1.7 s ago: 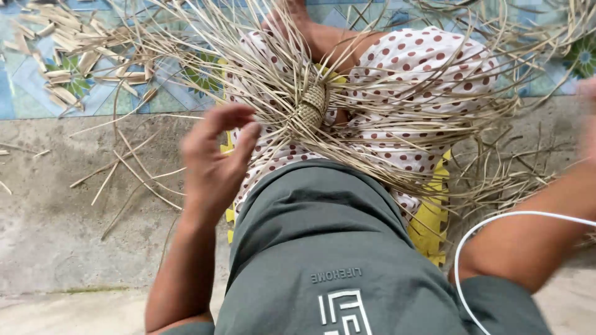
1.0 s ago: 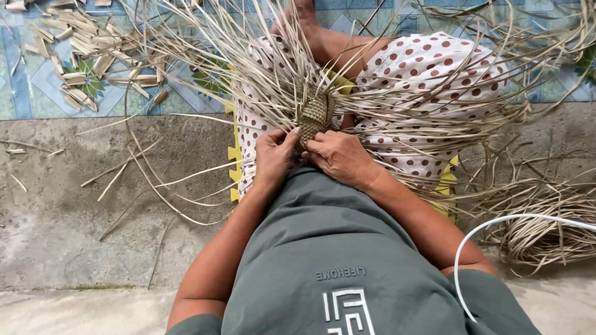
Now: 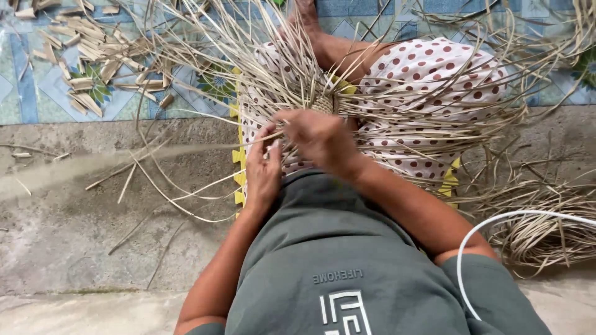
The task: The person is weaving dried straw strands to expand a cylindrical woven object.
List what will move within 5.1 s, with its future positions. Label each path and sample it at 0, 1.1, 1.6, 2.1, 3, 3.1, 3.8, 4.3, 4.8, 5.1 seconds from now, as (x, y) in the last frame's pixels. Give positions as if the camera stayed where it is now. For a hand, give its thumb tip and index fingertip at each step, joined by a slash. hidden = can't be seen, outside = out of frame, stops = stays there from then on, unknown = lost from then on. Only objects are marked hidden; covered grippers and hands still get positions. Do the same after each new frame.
left hand: (281, 141)/(284, 129) (284, 135)/(284, 133) (289, 133)/(295, 134) (288, 135)/(295, 133) (299, 132)/(302, 136) (298, 131)/(301, 136) (302, 126)/(303, 137) (297, 126)/(297, 127) (308, 126)/(306, 131) (305, 126)/(304, 130)
right hand: (282, 136)/(280, 128) (298, 137)/(290, 131) (295, 135)/(293, 133) (299, 126)/(297, 124) (279, 115)/(269, 110) (273, 114)/(260, 99) (292, 117)/(285, 112) (301, 135)/(299, 130) (294, 108)/(295, 105) (315, 132)/(309, 133)

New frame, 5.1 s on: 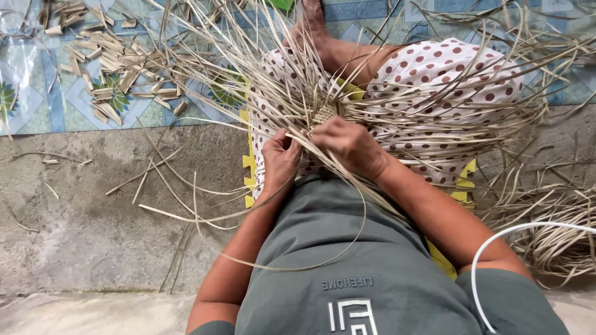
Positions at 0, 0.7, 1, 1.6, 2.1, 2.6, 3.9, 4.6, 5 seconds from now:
left hand: (306, 133)/(306, 136) (310, 135)/(304, 135) (308, 134)/(306, 137) (297, 126)/(299, 133) (304, 123)/(302, 129) (299, 120)/(296, 119) (298, 137)/(297, 142) (303, 138)/(300, 144) (300, 140)/(301, 146)
right hand: (315, 138)/(310, 140) (308, 121)/(311, 119) (312, 155)/(303, 135) (546, 155)/(543, 143) (448, 179)/(436, 180) (312, 154)/(319, 131) (309, 145)/(322, 156) (307, 148)/(316, 151) (312, 153)/(315, 156)

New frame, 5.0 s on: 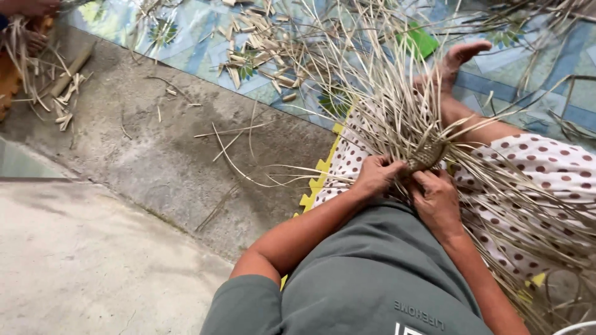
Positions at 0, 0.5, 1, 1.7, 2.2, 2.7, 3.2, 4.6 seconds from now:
cylindrical woven straw piece with long loose strands: (426, 152) (432, 152) (436, 146) (451, 148) (448, 147) (444, 149) (442, 152) (451, 148)
left hand: (401, 165)/(398, 171) (414, 168)/(408, 173) (420, 154)/(416, 159) (421, 144)/(418, 172) (422, 141)/(420, 164) (425, 157)/(416, 173) (427, 157)/(417, 155) (399, 165)/(401, 150)
right hand: (408, 181)/(409, 185) (420, 179)/(419, 176) (462, 228)/(458, 229) (433, 169)/(428, 175) (427, 169)/(425, 176) (425, 168)/(422, 175) (442, 154)/(436, 150) (464, 161)/(462, 156)

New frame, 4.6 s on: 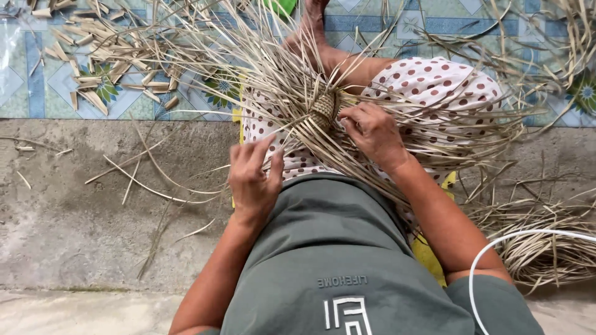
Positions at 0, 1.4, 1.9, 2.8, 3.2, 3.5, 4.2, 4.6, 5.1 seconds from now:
cylindrical woven straw piece with long loose strands: (323, 111) (318, 120) (317, 125) (313, 125) (314, 127) (315, 129) (309, 128) stops
left hand: (282, 149)/(276, 133) (294, 137)/(297, 136) (292, 139)/(295, 132) (294, 134)/(294, 134) (290, 132)/(287, 131) (293, 134)/(294, 140) (291, 131)/(289, 127) (295, 135)/(296, 141) (294, 133)/(292, 130)
right hand: (342, 117)/(339, 114) (297, 129)/(294, 128) (289, 129)/(287, 124) (280, 125)/(280, 123) (296, 143)/(300, 141) (297, 140)/(294, 138) (285, 130)/(284, 127) (292, 136)/(292, 139) (288, 126)/(287, 123)

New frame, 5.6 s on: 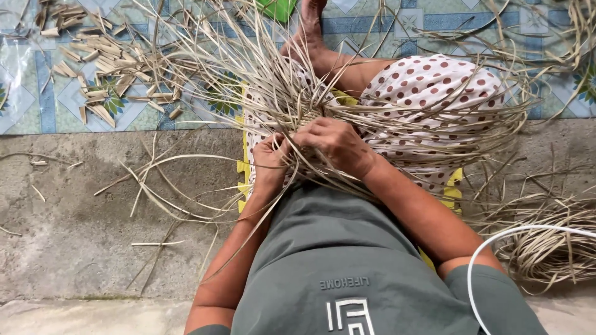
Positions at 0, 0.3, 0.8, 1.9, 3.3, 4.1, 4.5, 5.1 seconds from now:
cylindrical woven straw piece with long loose strands: (307, 132) (305, 134) (307, 137) (309, 130) (311, 127) (313, 129) (317, 126) (315, 124)
left hand: (294, 136)/(295, 141) (296, 138)/(294, 142) (297, 140)/(293, 135) (253, 97)/(248, 99) (299, 139)/(295, 143) (296, 127)/(290, 125) (286, 138)/(287, 136) (287, 138)/(287, 141)
right hand: (300, 144)/(294, 142) (273, 120)/(266, 115) (288, 122)/(297, 119) (373, 199)/(375, 199) (312, 149)/(317, 157) (282, 135)/(278, 133) (254, 173)/(248, 165) (307, 151)/(298, 124)

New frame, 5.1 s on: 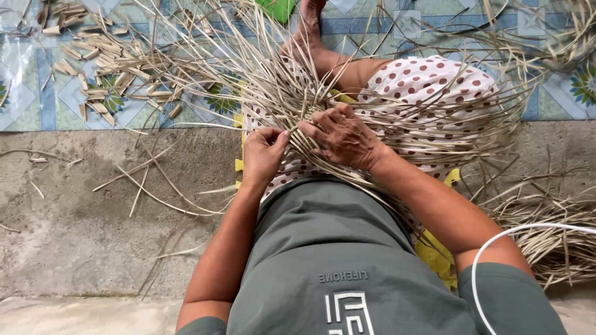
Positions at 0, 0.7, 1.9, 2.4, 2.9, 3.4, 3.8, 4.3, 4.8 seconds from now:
cylindrical woven straw piece with long loose strands: (315, 123) (312, 128) (308, 134) (311, 133) (309, 135) (312, 134) (312, 128) (308, 138) (310, 140)
left hand: (287, 136)/(287, 139) (281, 146)/(287, 141) (286, 140)/(287, 138) (289, 136)/(291, 140) (291, 135)/(290, 134) (303, 139)/(304, 141) (291, 135)/(295, 143) (297, 140)/(291, 137) (293, 142)/(289, 136)
right hand: (307, 149)/(298, 121) (286, 135)/(281, 133) (274, 123)/(272, 112) (301, 144)/(288, 145) (280, 121)/(283, 121) (287, 127)/(284, 128) (299, 153)/(294, 150) (283, 126)/(286, 125) (292, 131)/(291, 130)

